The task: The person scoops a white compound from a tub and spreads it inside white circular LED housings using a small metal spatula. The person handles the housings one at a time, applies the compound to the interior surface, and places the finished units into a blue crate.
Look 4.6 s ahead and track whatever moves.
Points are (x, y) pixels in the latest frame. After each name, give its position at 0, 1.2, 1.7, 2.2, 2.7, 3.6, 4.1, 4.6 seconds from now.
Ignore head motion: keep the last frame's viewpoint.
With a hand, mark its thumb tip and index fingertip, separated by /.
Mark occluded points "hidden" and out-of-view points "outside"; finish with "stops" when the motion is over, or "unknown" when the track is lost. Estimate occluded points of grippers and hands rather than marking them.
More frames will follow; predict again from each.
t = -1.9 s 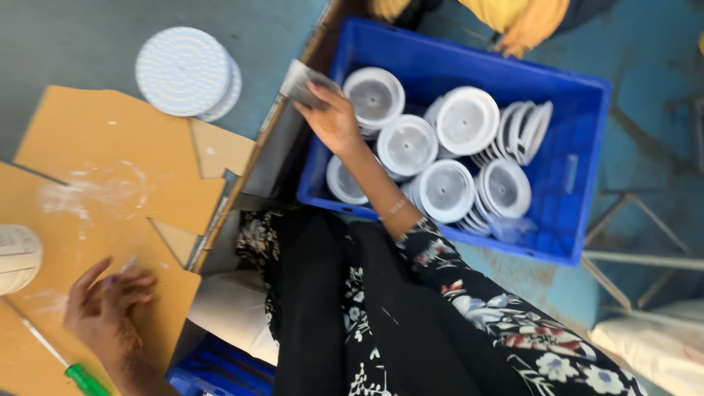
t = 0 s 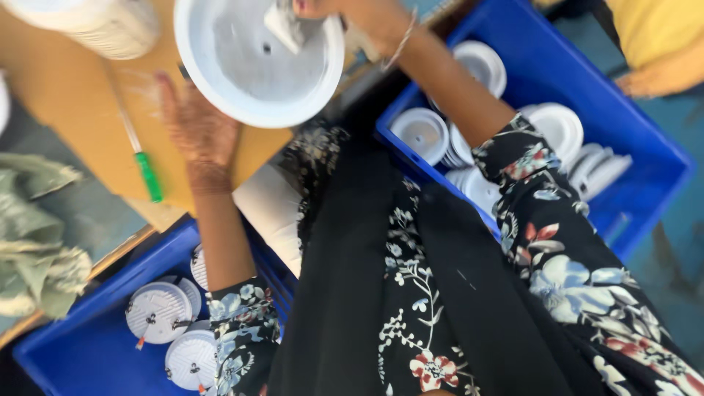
small flat metal spatula: hidden outside outside outside outside outside outside (235, 47)
white circular LED housing: (262, 49) (236, 57) (238, 55) (237, 54) (240, 55) stops
left hand: (160, 78)/(203, 45) (166, 64)/(186, 43) (171, 63)/(184, 43) (167, 61)/(189, 41) (171, 62)/(190, 41) (168, 62)/(189, 40) (164, 63)/(180, 41) (176, 72)/(196, 49)

